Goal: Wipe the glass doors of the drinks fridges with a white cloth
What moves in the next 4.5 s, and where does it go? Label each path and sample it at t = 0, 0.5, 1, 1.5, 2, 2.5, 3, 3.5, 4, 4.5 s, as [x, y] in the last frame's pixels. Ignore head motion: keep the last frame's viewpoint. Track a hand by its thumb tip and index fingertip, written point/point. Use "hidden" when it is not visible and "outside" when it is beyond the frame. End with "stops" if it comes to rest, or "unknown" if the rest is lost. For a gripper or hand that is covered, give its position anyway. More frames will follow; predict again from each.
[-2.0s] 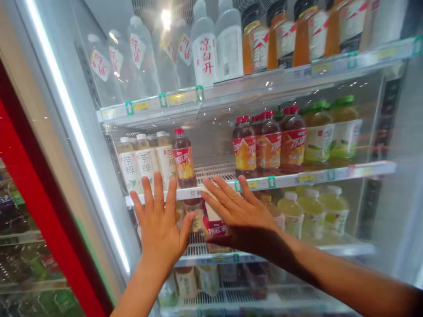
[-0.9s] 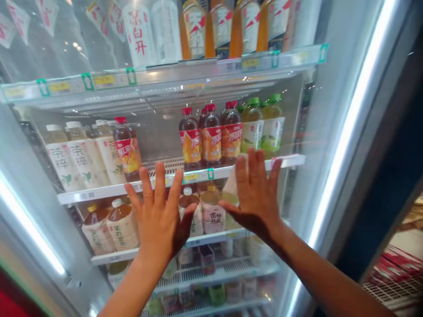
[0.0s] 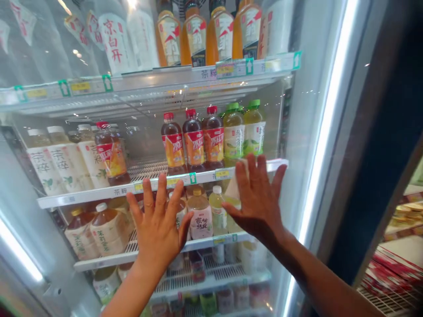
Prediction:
white cloth: [241, 182] [118, 222] [107, 202] [160, 215] [287, 190] [265, 173] [178, 193] [145, 228] [152, 248] [174, 221]
left hand: [190, 209]/[182, 181] [99, 223]/[71, 200] [62, 237]/[29, 219] [134, 224]/[119, 202] [222, 223]/[228, 196] [220, 217]/[225, 192] [134, 219]/[114, 201] [130, 224]/[114, 206] [131, 226]/[116, 210] [144, 223]/[131, 208]
right hand: [208, 212]/[226, 174] [118, 239]/[111, 199] [85, 246]/[76, 211] [156, 228]/[153, 195] [254, 200]/[283, 171] [236, 194]/[270, 157] [161, 211]/[175, 176] [143, 222]/[134, 203] [152, 235]/[143, 221] [168, 224]/[161, 206]

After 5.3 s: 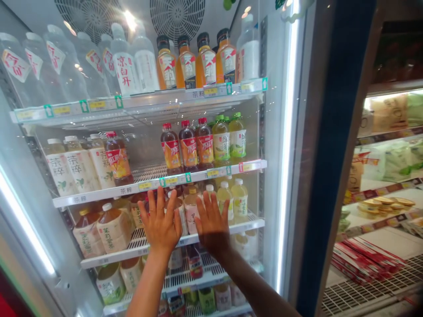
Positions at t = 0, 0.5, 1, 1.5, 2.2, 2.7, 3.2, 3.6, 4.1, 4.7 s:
white cloth: [205, 211] [203, 200] [217, 192] [243, 181] [242, 205] [214, 185] [196, 178] [199, 178] [201, 185] [199, 212]
right hand: [197, 208]/[198, 190] [195, 206]/[192, 186] [206, 204]/[210, 183] [228, 193]/[242, 172] [222, 208]/[238, 186] [196, 204]/[206, 175] [182, 209]/[184, 175] [185, 214]/[183, 178] [190, 215]/[188, 180] [202, 232]/[189, 208]

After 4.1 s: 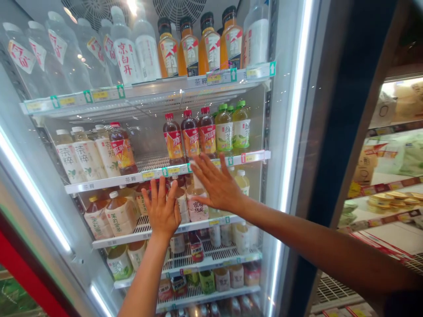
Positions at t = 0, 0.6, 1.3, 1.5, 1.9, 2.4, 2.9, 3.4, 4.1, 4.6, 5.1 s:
white cloth: [202, 174] [199, 200] [208, 185] [199, 186] [193, 205] [198, 179] [163, 177] [133, 175] [130, 225] [133, 222] [144, 199]
left hand: [175, 199]/[176, 182] [180, 198]/[175, 182] [181, 199]/[176, 182] [181, 198]/[176, 181] [180, 199]/[176, 182] [179, 199]/[176, 182] [132, 203]/[118, 188] [111, 203]/[96, 187] [108, 206]/[96, 190] [111, 216]/[99, 202] [111, 216]/[99, 202]
right hand: [191, 202]/[189, 169] [202, 218]/[190, 196] [200, 208]/[197, 177] [195, 209]/[190, 180] [195, 220]/[184, 195] [191, 204]/[185, 175] [159, 202]/[148, 174] [124, 208]/[115, 179] [133, 237]/[117, 219] [135, 239]/[120, 221] [137, 226]/[128, 203]

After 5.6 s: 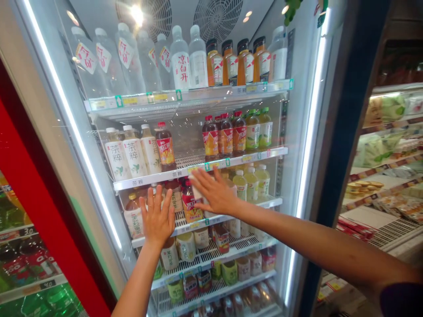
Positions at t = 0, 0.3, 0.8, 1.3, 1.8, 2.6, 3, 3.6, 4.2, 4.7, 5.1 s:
white cloth: [198, 185] [204, 148] [194, 125] [170, 117] [180, 122] [249, 105] [273, 104] [282, 74] [228, 66] [152, 93] [120, 120]
left hand: [171, 206]/[170, 191] [171, 207]/[170, 191] [168, 211]/[167, 194] [155, 160]/[150, 132] [168, 138]/[164, 103] [225, 111]/[235, 76] [244, 105]/[252, 70] [239, 106]/[248, 73] [191, 104]/[193, 64] [128, 114]/[115, 72] [102, 124]/[80, 80]
right hand: [195, 206]/[190, 181] [194, 176]/[191, 147] [182, 157]/[182, 121] [165, 140]/[156, 101] [176, 134]/[164, 97] [241, 118]/[247, 71] [265, 119]/[274, 74] [264, 104]/[270, 60] [214, 97]/[212, 46] [150, 112]/[133, 58] [123, 142]/[96, 95]

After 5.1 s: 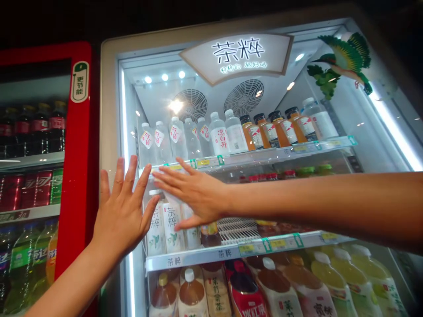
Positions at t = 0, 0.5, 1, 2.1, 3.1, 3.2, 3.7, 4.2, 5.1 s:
white cloth: [172, 190] [175, 201] [223, 161] [415, 183] [380, 206] [376, 209] [339, 282] outside outside
left hand: [156, 196]/[151, 163] [163, 201]/[158, 169] [201, 195]/[200, 163] [376, 191]/[374, 156] [362, 276]/[361, 241] [347, 279]/[349, 245] [216, 278]/[217, 250] [215, 316]/[215, 288] outside/[217, 303]
right hand: [172, 214]/[156, 169] [177, 226]/[159, 189] [222, 191]/[207, 151] [387, 201]/[399, 150] [354, 228]/[381, 191] [348, 233]/[372, 194] [299, 292]/[316, 245] outside/[262, 283] outside/[281, 315]

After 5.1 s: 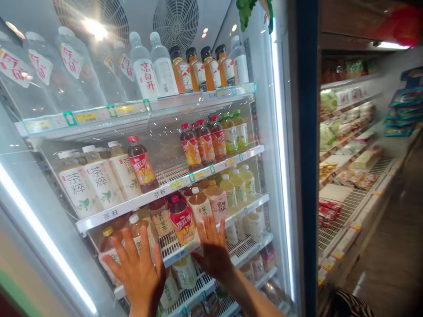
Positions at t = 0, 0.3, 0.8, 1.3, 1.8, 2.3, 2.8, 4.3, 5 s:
white cloth: [204, 236] [220, 209] [263, 198] [271, 186] [258, 174] [255, 170] [243, 206] [144, 195] [222, 166]
left hand: [154, 246]/[143, 230] [175, 243]/[159, 233] [229, 218]/[228, 203] [238, 210]/[241, 194] [238, 211]/[240, 195] [238, 212]/[239, 196] [216, 220]/[219, 202] [124, 252]/[110, 239] [202, 204]/[204, 184]
right hand: [187, 245]/[194, 217] [204, 223]/[209, 197] [251, 208]/[259, 185] [261, 187]/[263, 173] [263, 197]/[254, 182] [262, 199]/[248, 178] [254, 222]/[236, 204] [148, 242]/[126, 206] [228, 198]/[215, 170]

